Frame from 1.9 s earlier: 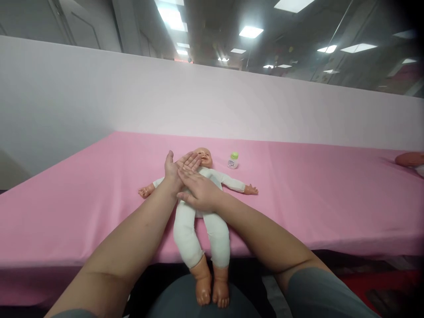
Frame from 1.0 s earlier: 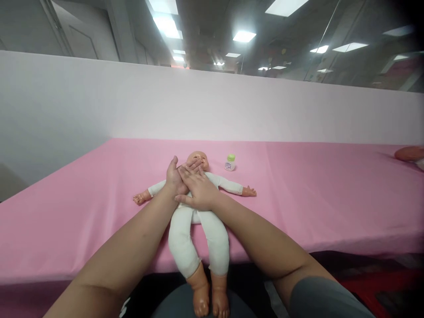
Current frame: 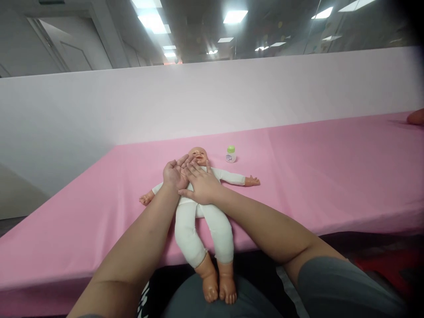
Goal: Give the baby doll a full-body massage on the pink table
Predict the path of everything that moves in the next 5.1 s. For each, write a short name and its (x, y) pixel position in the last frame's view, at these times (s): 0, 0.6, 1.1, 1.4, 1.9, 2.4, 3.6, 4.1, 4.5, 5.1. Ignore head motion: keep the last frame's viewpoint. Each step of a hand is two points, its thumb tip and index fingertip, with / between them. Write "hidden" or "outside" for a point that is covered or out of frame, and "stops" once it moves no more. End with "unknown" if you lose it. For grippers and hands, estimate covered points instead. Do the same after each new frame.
left hand: (177, 160)/(187, 153) (184, 159)/(195, 153) (175, 160)/(184, 152) (181, 158)/(193, 152) (171, 157)/(181, 152) (183, 156)/(195, 157) (213, 205)/(223, 202) (190, 175)/(194, 172) (187, 176)/(191, 178) (190, 178)/(194, 175)
right hand: (178, 191)/(183, 168) (178, 190)/(181, 166) (176, 200)/(173, 176) (178, 193)/(176, 168) (176, 201)/(172, 177) (185, 186)/(187, 162) (214, 173)/(212, 174) (213, 173)/(212, 173) (193, 216)/(182, 206) (210, 174)/(213, 171)

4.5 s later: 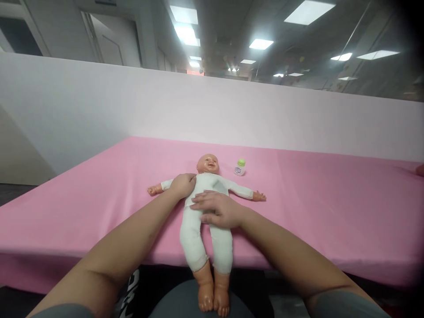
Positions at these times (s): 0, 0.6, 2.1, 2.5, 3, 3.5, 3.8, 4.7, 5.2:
left hand: (198, 178)/(200, 181) (201, 181)/(204, 179) (201, 176)/(205, 176) (211, 185)/(216, 180) (218, 188)/(217, 177) (198, 177)/(198, 183) (201, 178)/(200, 182) (222, 195)/(225, 185) (209, 181)/(208, 174)
right hand: (202, 217)/(191, 206) (221, 181)/(222, 179) (203, 198)/(200, 184) (223, 179)/(223, 181) (223, 180)/(225, 185) (207, 204)/(199, 201) (207, 194)/(204, 183) (223, 180)/(224, 184) (223, 180)/(224, 183)

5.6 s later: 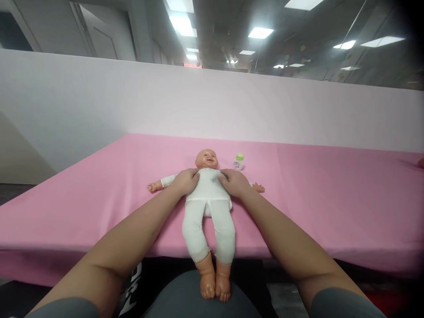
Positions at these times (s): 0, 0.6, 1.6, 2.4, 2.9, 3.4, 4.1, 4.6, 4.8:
baby doll in white outfit: (208, 199) (208, 198) (207, 189) stops
left hand: (199, 173)/(202, 170) (198, 173)/(202, 170) (193, 172)/(189, 170) (172, 169)/(161, 159) (169, 165)/(168, 163) unknown
right hand: (219, 177)/(218, 175) (206, 188)/(203, 177) (222, 172)/(224, 165) (245, 177)/(253, 177) (250, 171)/(250, 171) (249, 171)/(250, 173) (248, 175)/(247, 173) (246, 168)/(247, 173) (246, 171)/(246, 174)

